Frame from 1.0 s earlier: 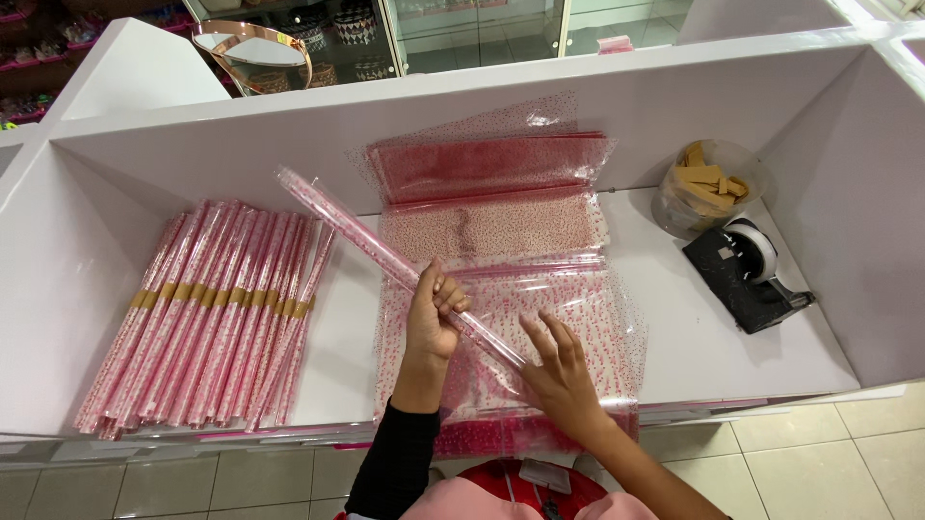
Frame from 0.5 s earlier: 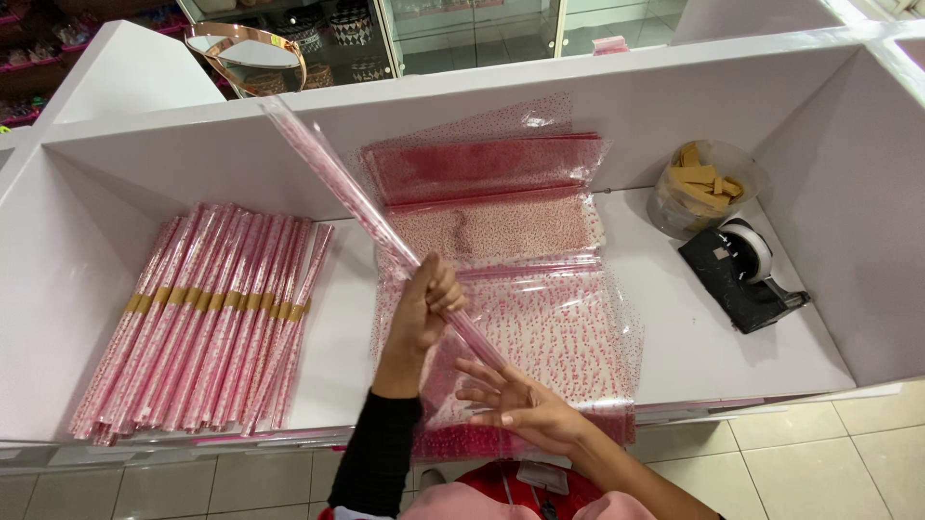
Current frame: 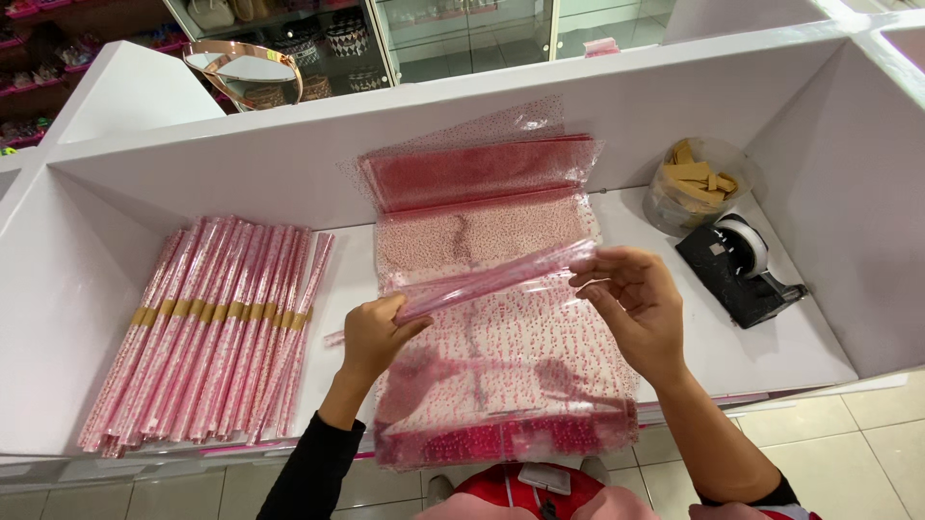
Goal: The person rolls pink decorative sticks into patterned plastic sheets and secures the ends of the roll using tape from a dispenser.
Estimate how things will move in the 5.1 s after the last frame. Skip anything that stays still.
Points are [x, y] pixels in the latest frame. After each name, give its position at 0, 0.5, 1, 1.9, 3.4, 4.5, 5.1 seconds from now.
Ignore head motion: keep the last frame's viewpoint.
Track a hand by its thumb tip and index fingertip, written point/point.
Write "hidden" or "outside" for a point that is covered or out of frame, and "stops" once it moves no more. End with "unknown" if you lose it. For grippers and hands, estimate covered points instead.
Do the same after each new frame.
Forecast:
rolled pink patterned plastic sheet: [462, 290] [481, 337] [453, 319] [462, 314] [469, 325] [469, 332] [451, 314]
left hand: [434, 321]/[398, 327] [432, 375]/[389, 391] [430, 346]/[393, 351] [439, 344]/[409, 353] [448, 364]/[420, 367] [442, 358]/[414, 370] [427, 317]/[411, 328]
right hand: [590, 294]/[604, 248] [622, 287]/[610, 293] [609, 261]/[598, 274] [614, 269]/[593, 272] [595, 286]/[576, 290] [568, 331]/[569, 306] [578, 338]/[576, 309]

